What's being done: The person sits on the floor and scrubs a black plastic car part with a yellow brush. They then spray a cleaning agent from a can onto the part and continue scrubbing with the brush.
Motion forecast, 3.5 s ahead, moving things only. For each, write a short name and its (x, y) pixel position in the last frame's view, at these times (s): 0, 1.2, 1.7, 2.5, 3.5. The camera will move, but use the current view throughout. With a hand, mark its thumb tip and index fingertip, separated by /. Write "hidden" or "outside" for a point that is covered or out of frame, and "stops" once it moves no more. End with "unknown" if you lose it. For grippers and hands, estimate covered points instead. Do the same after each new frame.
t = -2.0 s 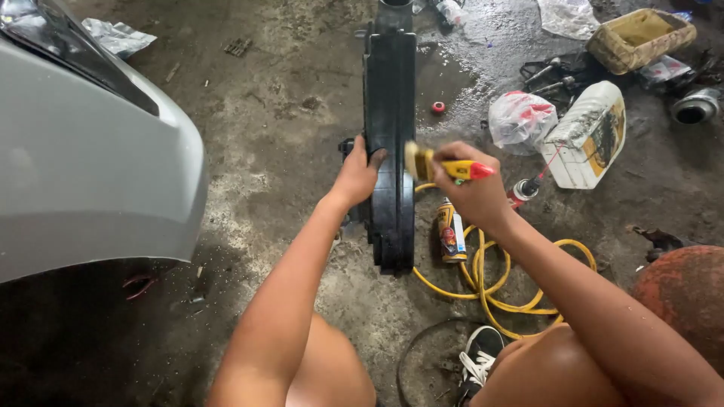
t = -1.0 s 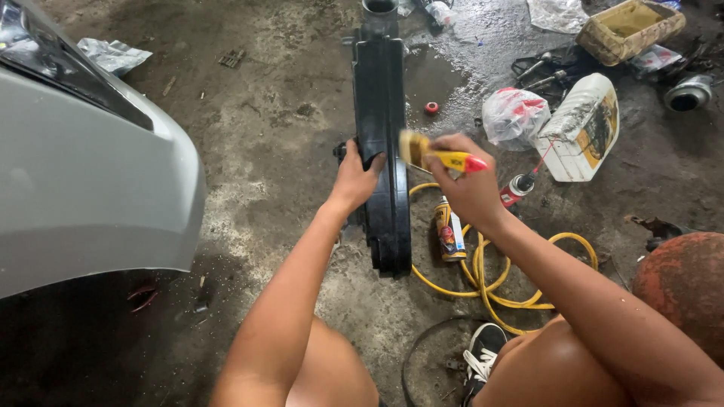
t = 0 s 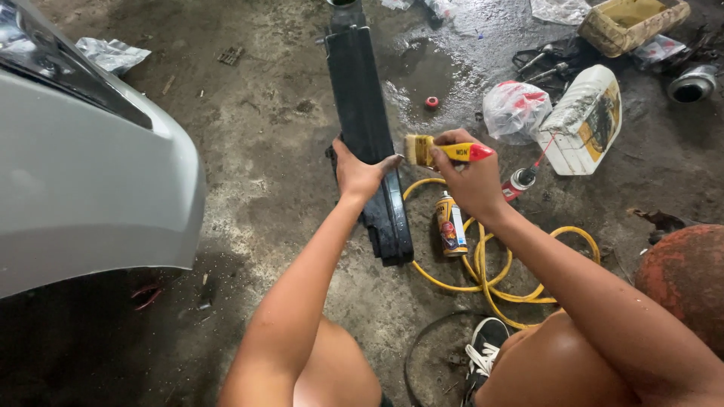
black plastic car air box: (369, 133) (383, 172) (359, 176) (346, 177) (348, 177)
yellow brush with red tip: (448, 151) (432, 170) (398, 190) (392, 164) (389, 170)
left hand: (398, 157)/(344, 134) (383, 156)/(334, 109) (339, 141)/(314, 117) (337, 150)/(293, 102) (324, 141)/(268, 106)
right hand: (435, 148)/(438, 141) (419, 173)/(412, 159) (385, 195)/(384, 187) (378, 165)/(378, 152) (378, 174)/(381, 171)

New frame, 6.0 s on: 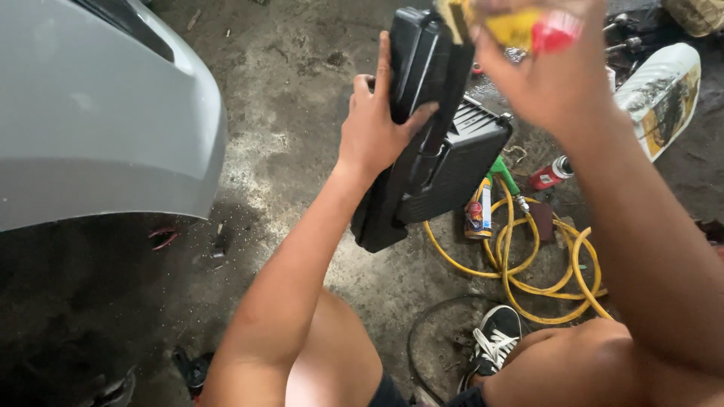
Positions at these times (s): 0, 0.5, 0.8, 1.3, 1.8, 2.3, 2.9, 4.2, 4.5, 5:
black plastic car air box: (424, 147) (418, 138) (408, 140) (401, 147) (393, 149) (397, 144) (399, 144) (406, 144) stops
yellow brush with red tip: (503, 25) (473, 84) (452, 112) (460, 125) (457, 146) (441, 177) (453, 156) (460, 154) (457, 139) (450, 150)
left hand: (435, 104)/(381, 39) (414, 96)/(356, 35) (408, 97)/(351, 36) (387, 95)/(329, 41) (364, 92)/(304, 52) (372, 86)/(308, 51) (372, 89)/(304, 57) (395, 101)/(330, 51) (405, 101)/(348, 53) (405, 101)/(350, 53)
right hand: (476, 34)/(492, 9) (456, 85)/(459, 70) (433, 112)/(434, 96) (446, 128)/(452, 113) (442, 151)/(446, 137) (429, 181)/(436, 171) (447, 159)/(451, 141) (449, 155)/(459, 154) (444, 140)/(447, 133) (432, 153)/(438, 142)

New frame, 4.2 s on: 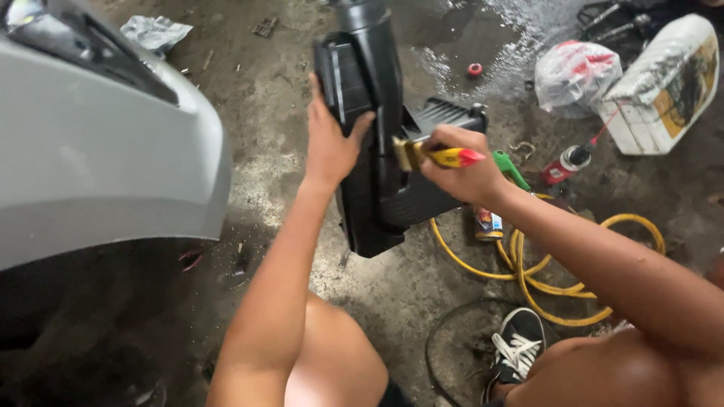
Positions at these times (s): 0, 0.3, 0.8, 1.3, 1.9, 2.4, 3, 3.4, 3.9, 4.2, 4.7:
black plastic car air box: (387, 153) (382, 153) (388, 154) (394, 149) (398, 147) (391, 167) (404, 184) (404, 229) (406, 238) (405, 242) (404, 235)
yellow brush with red tip: (436, 157) (427, 144) (422, 155) (437, 109) (502, 36) (469, 120) (530, 174) (505, 215) (479, 209) (474, 183) (460, 218)
left hand: (370, 114)/(306, 76) (380, 113)/(323, 75) (381, 113)/(325, 75) (385, 117)/(332, 71) (384, 117)/(333, 70) (367, 131)/(334, 115) (325, 119)/(304, 139) (352, 154)/(336, 173) (361, 187)/(340, 199) (373, 205)/(345, 192) (416, 244)/(409, 227)
right hand: (425, 159)/(434, 158) (415, 146)/(416, 139) (407, 159)/(410, 148) (425, 111)/(422, 99) (476, 29)/(484, 23) (457, 128)/(462, 136) (518, 147)/(517, 160) (485, 200)/(491, 210) (456, 190)/(463, 204) (467, 166)/(473, 177) (456, 223)/(454, 209)

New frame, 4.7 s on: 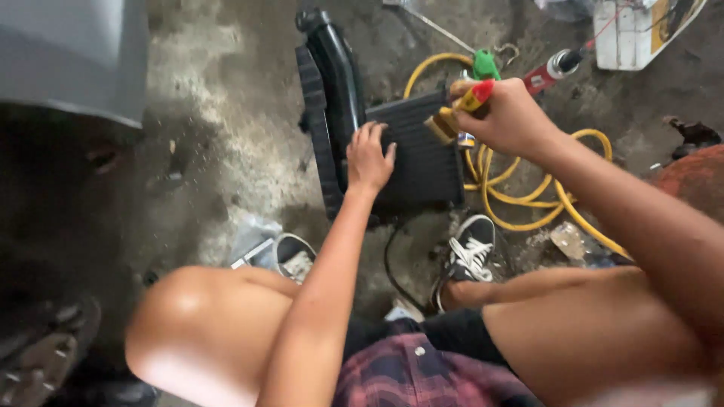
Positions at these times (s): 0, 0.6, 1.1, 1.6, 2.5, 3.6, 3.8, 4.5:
yellow brush with red tip: (459, 111) (423, 111) (439, 117) (437, 110) (427, 123) (436, 123) (449, 111) (446, 117)
left hand: (392, 146)/(386, 126) (401, 158)/(384, 131) (399, 164)/(387, 132) stops
right hand: (454, 116)/(453, 99) (424, 118)/(419, 101) (430, 134)/(435, 115) (435, 120)/(432, 105) (424, 132)/(421, 119) (431, 133)/(430, 119) (438, 123)/(445, 110) (437, 132)/(447, 120)

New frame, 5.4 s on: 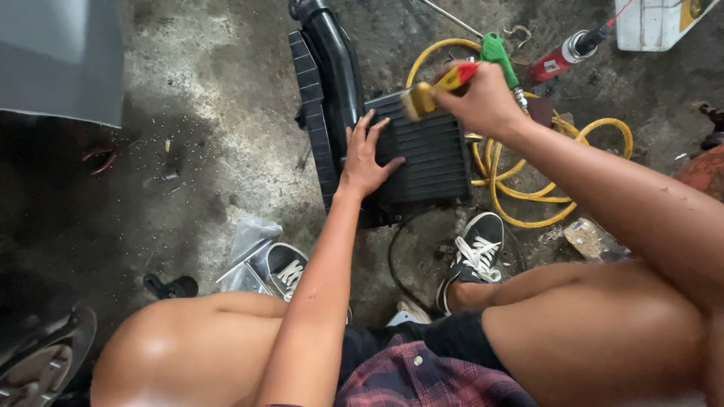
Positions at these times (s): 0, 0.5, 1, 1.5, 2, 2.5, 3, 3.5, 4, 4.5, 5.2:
yellow brush with red tip: (439, 89) (418, 93) (423, 69) (413, 90) (413, 120) (430, 104) (414, 140) (429, 135) (431, 134) (417, 149) (426, 140)
left hand: (403, 157)/(388, 120) (400, 157)/(371, 118) (400, 159)/(367, 115) (398, 158)/(369, 116) (399, 162)/(369, 115) (400, 164)/(380, 127) (404, 169)/(389, 133) (402, 169)/(389, 135) (383, 170)/(390, 136) (374, 172)/(389, 136) (370, 171)/(388, 136)
right hand: (432, 90)/(433, 90) (412, 97)/(419, 96) (425, 82)/(434, 78) (404, 93)/(412, 101) (410, 129)/(423, 118) (424, 121)/(436, 109) (416, 151)/(421, 138) (425, 144)/(433, 134) (432, 150)/(436, 136) (413, 159)/(413, 149) (427, 161)/(431, 146)

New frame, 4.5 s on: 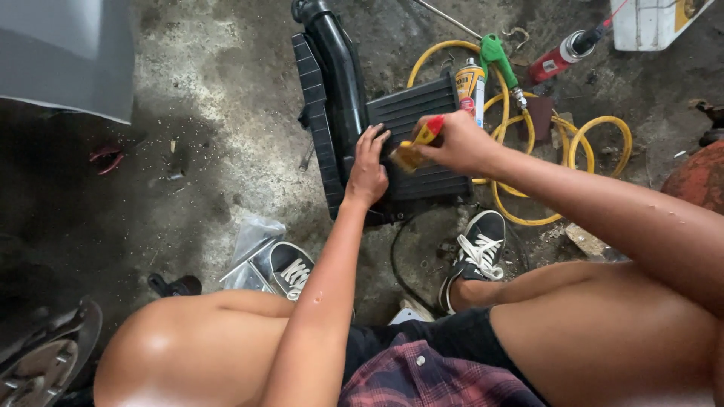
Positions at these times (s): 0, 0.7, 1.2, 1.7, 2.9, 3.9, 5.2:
yellow brush with red tip: (417, 142) (426, 134) (410, 158) (436, 111) (427, 85) (477, 112) (459, 71)
left hand: (375, 168)/(390, 133) (371, 167)/(389, 133) (373, 167)/(388, 133) (397, 159)/(390, 130) (403, 149)/(393, 122) stops
right hand: (413, 152)/(413, 142) (427, 155)/(432, 140) (407, 169)/(409, 154) (427, 125)/(435, 113) (420, 91)/(425, 97) (470, 118)/(484, 121) (446, 78)/(453, 82)

